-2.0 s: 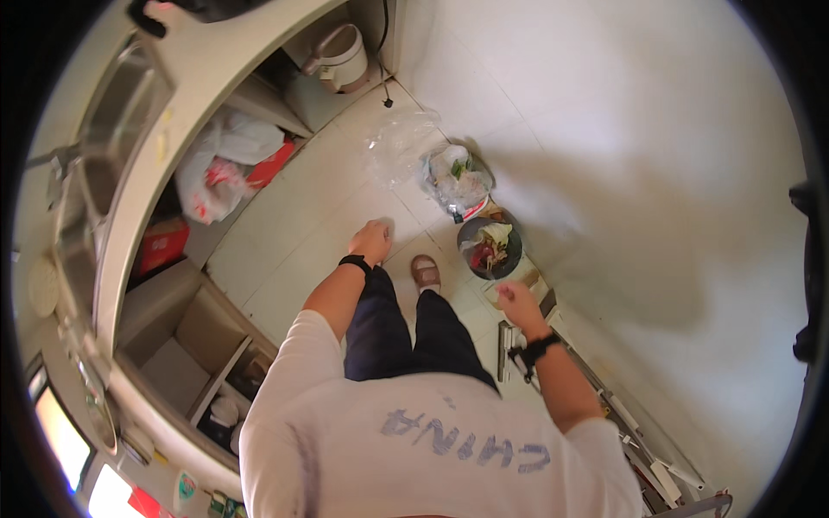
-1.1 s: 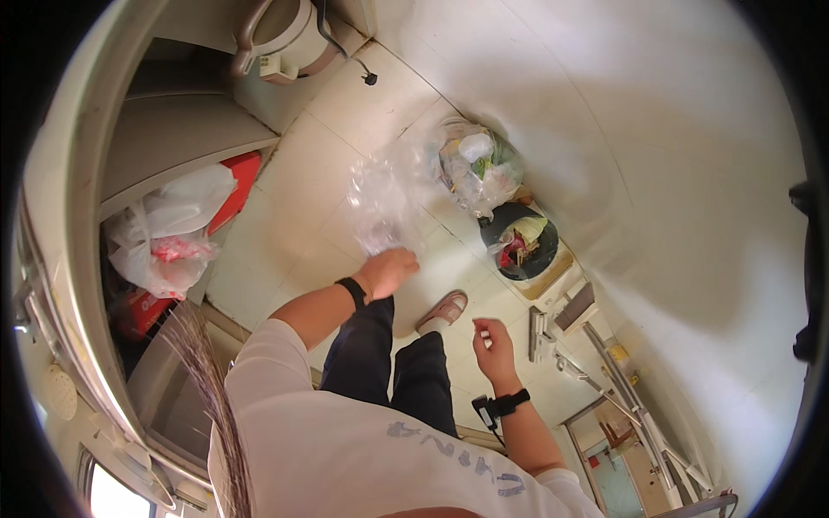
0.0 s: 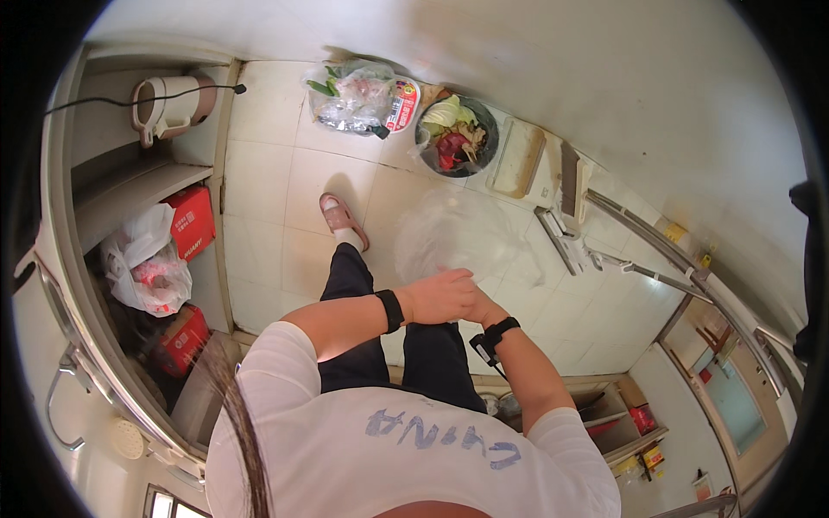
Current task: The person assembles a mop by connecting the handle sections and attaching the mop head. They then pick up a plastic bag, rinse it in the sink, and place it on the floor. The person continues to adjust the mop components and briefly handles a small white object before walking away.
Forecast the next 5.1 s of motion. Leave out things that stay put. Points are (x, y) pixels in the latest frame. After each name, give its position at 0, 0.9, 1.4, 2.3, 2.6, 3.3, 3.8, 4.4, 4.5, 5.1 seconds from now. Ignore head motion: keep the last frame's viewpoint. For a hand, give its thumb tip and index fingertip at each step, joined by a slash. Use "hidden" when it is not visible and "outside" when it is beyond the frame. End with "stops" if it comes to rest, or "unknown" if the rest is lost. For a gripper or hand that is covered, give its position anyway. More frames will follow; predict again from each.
clear plastic bag: (460, 237) (527, 242) (528, 264) hidden hidden (44, 371) (65, 295) (59, 294) (63, 300) (65, 414)
lined trash bin with food scraps: (456, 135) (454, 140) (401, 200) (185, 465) (172, 465) (161, 422) (164, 428) (164, 429) (163, 432) (155, 436)
wooden skewers: hidden hidden hidden hidden (85, 397) (85, 397) (85, 397) (85, 397) (85, 397) (85, 449)
left hand: (456, 312)/(459, 310) (421, 159)/(410, 163) (361, 231)/(358, 239) (219, 471)/(228, 467) (209, 477)/(217, 473) (198, 446)/(205, 443) (197, 458)/(201, 453) (195, 465)/(201, 460) stops
right hand: (440, 304)/(435, 289) (518, 285)/(515, 288) (526, 275)/(525, 277) unknown

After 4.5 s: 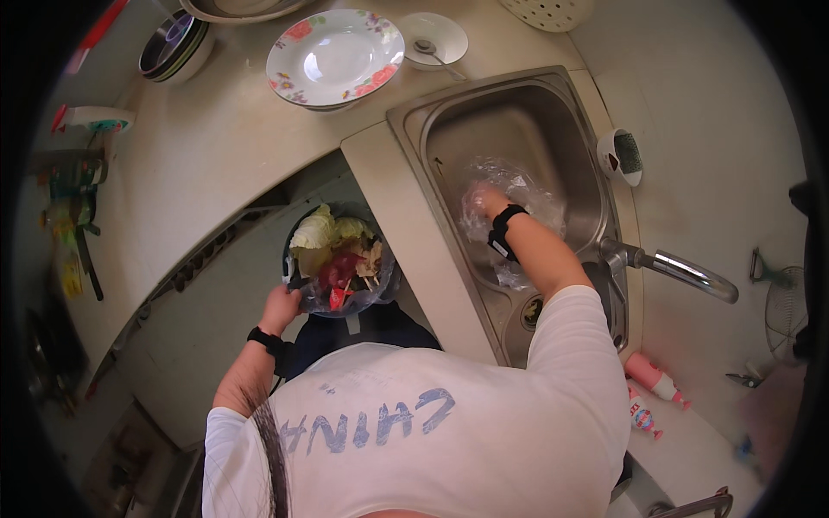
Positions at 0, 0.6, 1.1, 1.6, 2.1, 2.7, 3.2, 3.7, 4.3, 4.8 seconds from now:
clear plastic bag: (513, 207) (495, 204) (389, 237) (380, 227) (555, 210) (518, 196) (506, 217) (523, 210) (526, 206) (453, 332)
wooden skewers: (456, 207) (461, 186) (331, 266) (324, 263) stops
metal sink strainer basket: (489, 189) (489, 189) (489, 189) (489, 189) (489, 189) (489, 189) (489, 189) (489, 189) (454, 229) (393, 300)
right hand: (468, 202)/(469, 199) (450, 210)/(452, 199) (364, 264)/(358, 256) (399, 222)/(389, 218) (551, 223)/(546, 197) (480, 197)/(486, 186) (475, 218)/(470, 209) (501, 209)/(498, 203) (511, 200)/(511, 193) (434, 309)/(440, 297)

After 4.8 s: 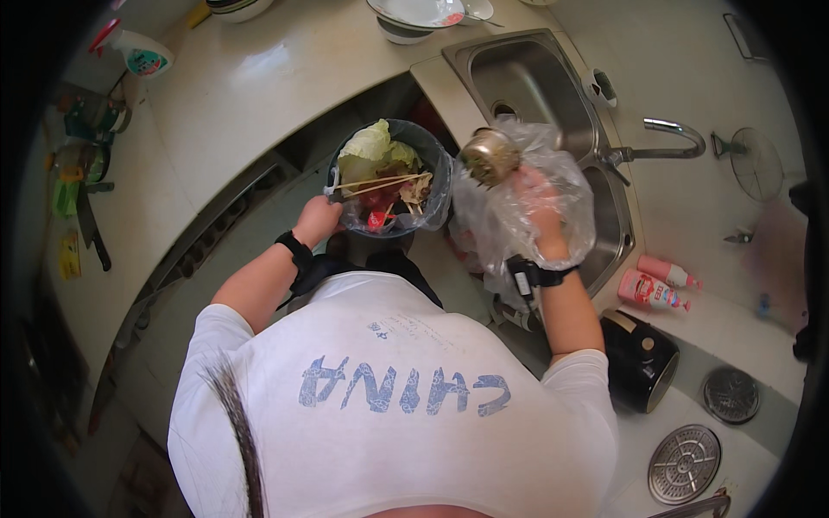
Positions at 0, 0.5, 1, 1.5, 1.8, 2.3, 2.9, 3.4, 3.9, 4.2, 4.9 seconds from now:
clear plastic bag: (525, 201) (463, 223) (480, 213) (547, 212) (604, 164) (524, 138) (567, 202) (563, 228) (535, 225) (538, 218) (464, 222)
lined trash bin with food scraps: (389, 177) (381, 191) (377, 197) (378, 188) (372, 188) (353, 209) (361, 201) (357, 204) (353, 213) (353, 211) (361, 212)
metal sink strainer basket: (488, 155) (425, 196) (434, 198) (513, 177) (571, 142) (490, 137) (461, 82) stops
metal sink strainer basket: (559, 223) (559, 223) (559, 223) (559, 223) (559, 223) (559, 223) (559, 223) (559, 223) (559, 223) (511, 207) (396, 234)
left hand: (339, 209)/(336, 216) (330, 217)/(329, 224) (325, 220)/(323, 229) (325, 211)/(323, 220) (322, 217)/(321, 224) (318, 246)/(322, 254) (316, 232)/(317, 237) (311, 232)/(312, 239) (308, 244)/(311, 247) stops
right hand: (507, 180)/(509, 173) (449, 203)/(443, 203) (458, 209)/(453, 206) (545, 188)/(542, 184) (584, 153)/(588, 150) (509, 138)/(510, 138) (565, 219)/(565, 210) (550, 226)/(548, 221) (517, 221)/(516, 217) (521, 212)/(520, 212) (437, 234)/(430, 227)

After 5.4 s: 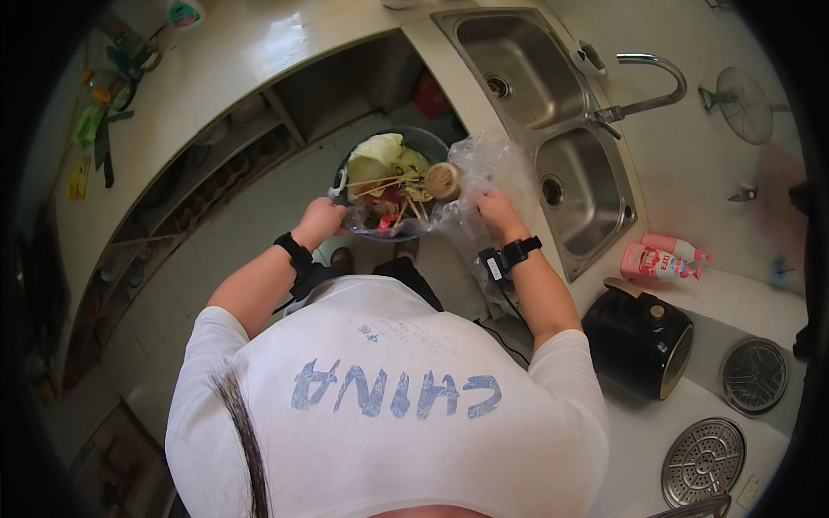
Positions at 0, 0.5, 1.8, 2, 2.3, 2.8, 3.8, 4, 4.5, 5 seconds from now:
clear plastic bag: (490, 194) (628, 186) (596, 242) (596, 245) (566, 221) (612, 188) (467, 125) (461, 120) (431, 75) (380, 91)
lined trash bin with food scraps: (395, 183) (393, 178) (397, 187) (411, 207) (413, 200) (388, 178) (364, 184) (362, 185) (371, 176) (368, 186)
metal sink strainer basket: (442, 181) (614, 161) (576, 167) (576, 167) (576, 167) hidden hidden hidden hidden hidden
left hand: (342, 210)/(340, 219) (345, 204)/(342, 213) (340, 209)/(335, 218) (352, 211)/(339, 217) (359, 206)/(344, 213) (341, 214)/(337, 221) (343, 225)/(342, 239) (344, 226)/(346, 240) (369, 220)/(370, 236) (373, 228)/(376, 241)
right hand: (469, 191)/(463, 193) (607, 182)/(605, 180) (549, 240)/(553, 230) (536, 243)/(541, 228) (515, 214)/(507, 209) (569, 174)/(566, 166) (465, 140)/(462, 134) (457, 130)/(457, 126) (426, 96)/(425, 89) (427, 125)/(418, 124)

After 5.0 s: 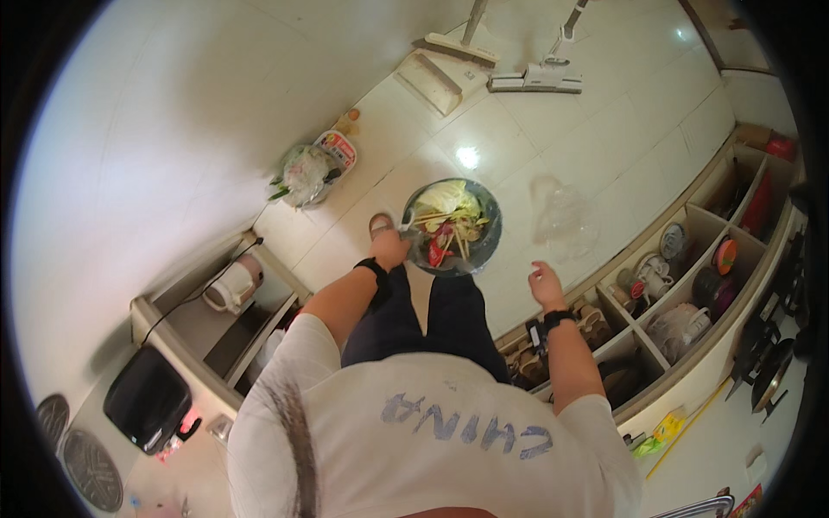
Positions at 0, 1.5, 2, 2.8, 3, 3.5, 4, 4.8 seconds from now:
lined trash bin with food scraps: (451, 227) (463, 199) stops
broom with white grip: (475, 18) (475, 18) (475, 18) outside outside outside (448, 76) (407, 212)
long-handled cream dustpan: (438, 78) (438, 78) (438, 78) (438, 78) (438, 78) (423, 117) (364, 250) (363, 297)
left hand: (406, 240)/(395, 244) (302, 237)/(302, 229) (289, 248)/(291, 242) (287, 272)/(289, 265) (292, 282)/(293, 274) (300, 291)/(297, 279) (290, 330)/(271, 305) (309, 378)/(302, 365)
right hand: (529, 277)/(532, 266) (589, 109)/(613, 87) unknown

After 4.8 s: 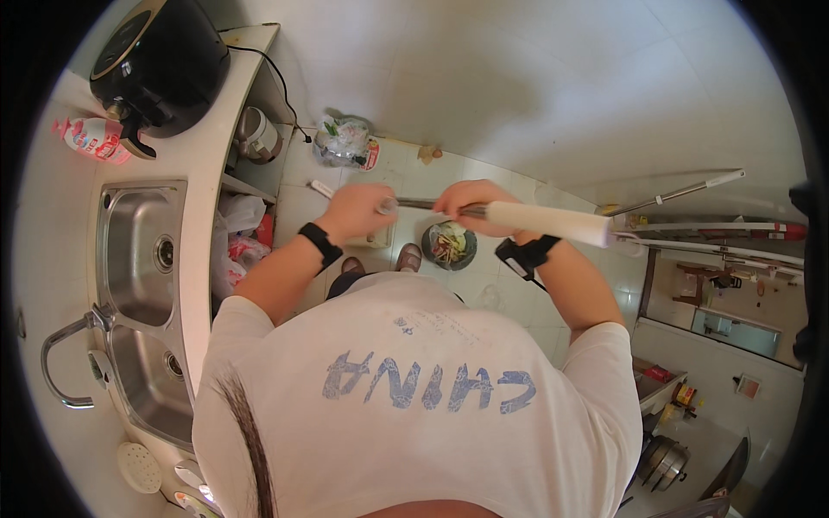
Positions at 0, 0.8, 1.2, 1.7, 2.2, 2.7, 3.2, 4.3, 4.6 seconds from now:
broom with white grip: (460, 208) (505, 184) (503, 193) (475, 194) (493, 207) (450, 205) (467, 198) (568, 281) (562, 304)
long-handled cream dustpan: (370, 231) (396, 196) (400, 185) (398, 189) (382, 203) (378, 207) (372, 204) (439, 194) (480, 213)
brown vegetable peel: (429, 153) (429, 153) (422, 158) (451, 134) (451, 134) hidden hidden hidden hidden
left hand: (385, 209)/(384, 198) (413, 158)/(399, 157) (411, 133)/(395, 134) (394, 151)/(381, 153) (369, 180)/(355, 181) (348, 186)/(333, 188) (336, 194)/(321, 196) (452, 237)/(462, 227) (427, 284)/(445, 284)
right hand: (464, 217)/(466, 216) (506, 196)/(504, 192) (513, 203)/(515, 202) (484, 211)/(485, 208) (501, 230)/(503, 227) (460, 220)/(458, 216) (471, 218)/(472, 214) (562, 298)/(563, 298) (560, 310)/(560, 314)

